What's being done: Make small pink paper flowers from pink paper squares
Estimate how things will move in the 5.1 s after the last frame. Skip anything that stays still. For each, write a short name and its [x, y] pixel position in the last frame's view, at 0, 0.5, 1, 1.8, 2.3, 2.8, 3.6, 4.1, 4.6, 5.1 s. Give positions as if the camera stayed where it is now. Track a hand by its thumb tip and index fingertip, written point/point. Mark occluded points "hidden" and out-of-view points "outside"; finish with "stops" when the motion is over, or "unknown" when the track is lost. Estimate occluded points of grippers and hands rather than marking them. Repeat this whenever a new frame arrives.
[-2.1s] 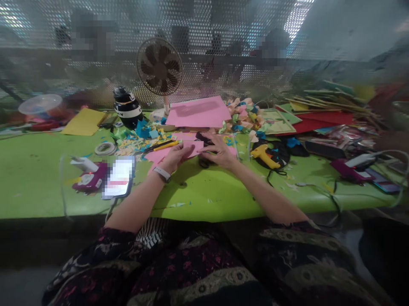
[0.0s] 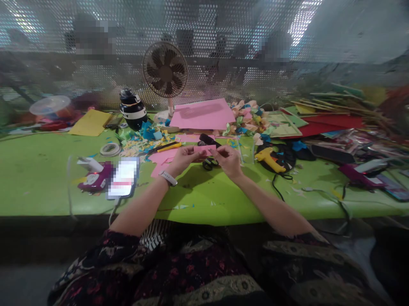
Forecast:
left hand: [207, 152]/[204, 154] [207, 153]/[205, 154] [207, 152]/[205, 154] [208, 154]/[205, 154] [206, 157]/[202, 153] [206, 157]/[203, 146] [205, 159]/[201, 149] [201, 155]/[197, 145] [198, 150]/[195, 143] [203, 149]/[197, 153]
right hand: [210, 150]/[216, 156] [211, 149]/[216, 155] [211, 149]/[216, 154] [207, 152]/[216, 157] [208, 151]/[216, 156] [208, 151]/[216, 156] [205, 158]/[209, 159] [219, 144]/[224, 150] [213, 148]/[219, 153] [204, 156]/[208, 156]

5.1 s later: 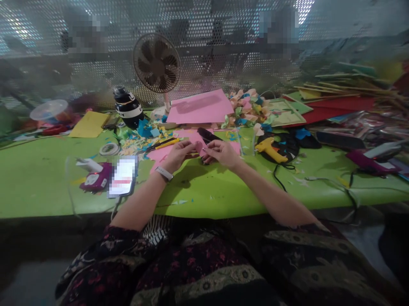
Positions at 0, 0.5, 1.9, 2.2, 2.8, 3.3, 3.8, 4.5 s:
small pink paper piece: [200, 148] [199, 149] [206, 147] [207, 148] [205, 149] [202, 145] [190, 142] [189, 138]
left hand: [199, 144]/[194, 147] [202, 149]/[195, 153] [204, 148]/[208, 152] [206, 149]/[208, 155] [209, 153]/[209, 157] [203, 145]/[200, 151] [195, 137]/[188, 142] [194, 137]/[189, 139]
right hand: [201, 150]/[205, 150] [205, 154]/[200, 153] [204, 147]/[207, 147] [209, 142]/[210, 145] [205, 145]/[212, 151] [205, 143]/[212, 153] [204, 163]/[206, 159] [210, 166]/[213, 165]

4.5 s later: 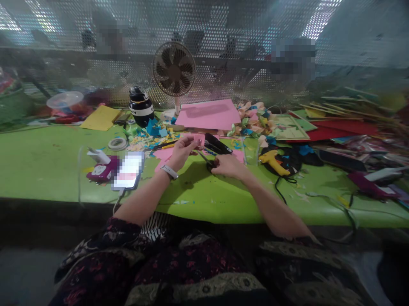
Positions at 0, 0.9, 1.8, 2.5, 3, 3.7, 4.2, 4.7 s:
black-handled scissors: [210, 162] [212, 155] stops
right hand: [214, 171]/[217, 170] [208, 156]/[216, 154] [203, 157]/[213, 157] [203, 159]/[213, 158] [204, 159]/[215, 159] [206, 158]/[216, 160] stops

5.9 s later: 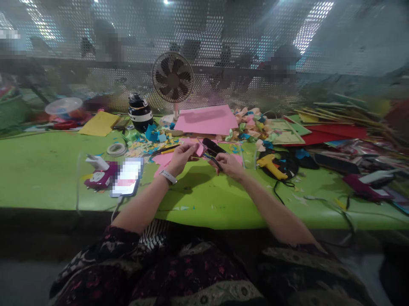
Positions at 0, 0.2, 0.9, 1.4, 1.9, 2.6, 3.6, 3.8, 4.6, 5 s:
small pink paper piece: [199, 150] [199, 150] [193, 145] [203, 157] [208, 155] [204, 156] [208, 155] [209, 154] [210, 158] [209, 158]
black-handled scissors: [214, 162] [214, 161] [208, 164] [204, 173] stops
left hand: [201, 146]/[197, 150] [200, 145]/[196, 150] [190, 141]/[190, 139] [205, 153]/[204, 135] [207, 154]/[204, 157] [206, 154]/[200, 155] [209, 155]/[206, 161] [212, 155]/[208, 160] [209, 156]/[205, 155] [208, 157]/[205, 157]
right hand: [206, 163]/[215, 165] [206, 162]/[216, 164] [205, 169]/[212, 170] [206, 166]/[206, 166] [210, 154]/[213, 155] [221, 170]/[222, 168] [214, 161]/[209, 158] [212, 155]/[215, 155] [210, 158]/[216, 161] [209, 157]/[216, 161]

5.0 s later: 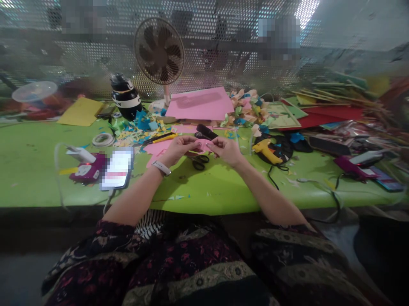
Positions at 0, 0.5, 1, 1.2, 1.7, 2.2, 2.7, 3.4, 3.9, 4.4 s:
small pink paper piece: [203, 145] [204, 148] [203, 148] [202, 148] [185, 125] [179, 120] [184, 126] [194, 141] [191, 142] [195, 152]
black-handled scissors: [199, 160] [199, 160] [199, 160] [199, 160] [197, 159] [202, 157] [189, 142] stops
black stapler: [206, 133] [206, 133] [206, 133] [206, 133] [206, 133] [206, 133] [206, 133] [208, 134] [207, 134] [210, 157]
left hand: [202, 144]/[200, 144] [203, 148]/[199, 150] [203, 148]/[199, 150] [203, 148]/[198, 150] [182, 123]/[178, 127] [178, 121]/[176, 124] [182, 126]/[180, 129] [193, 137]/[190, 144] [190, 141]/[186, 144] [196, 154]/[193, 152]
right hand: [204, 144]/[211, 148] [202, 147]/[209, 150] [202, 147]/[209, 150] [201, 147]/[208, 150] [203, 164]/[199, 159] [206, 161]/[209, 160] [192, 145]/[196, 147] [207, 137]/[210, 135] [208, 138]/[209, 136] [211, 162]/[208, 158]

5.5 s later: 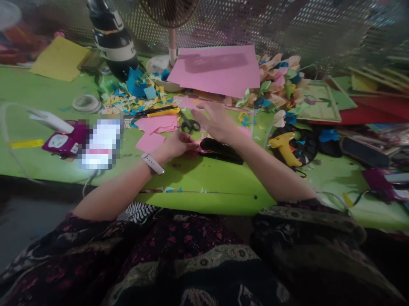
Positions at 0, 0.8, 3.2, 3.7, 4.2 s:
black stapler: [220, 150] [216, 153] hidden [208, 152] [218, 150]
right hand: [187, 114]/[193, 109] [181, 125]/[184, 119] unknown

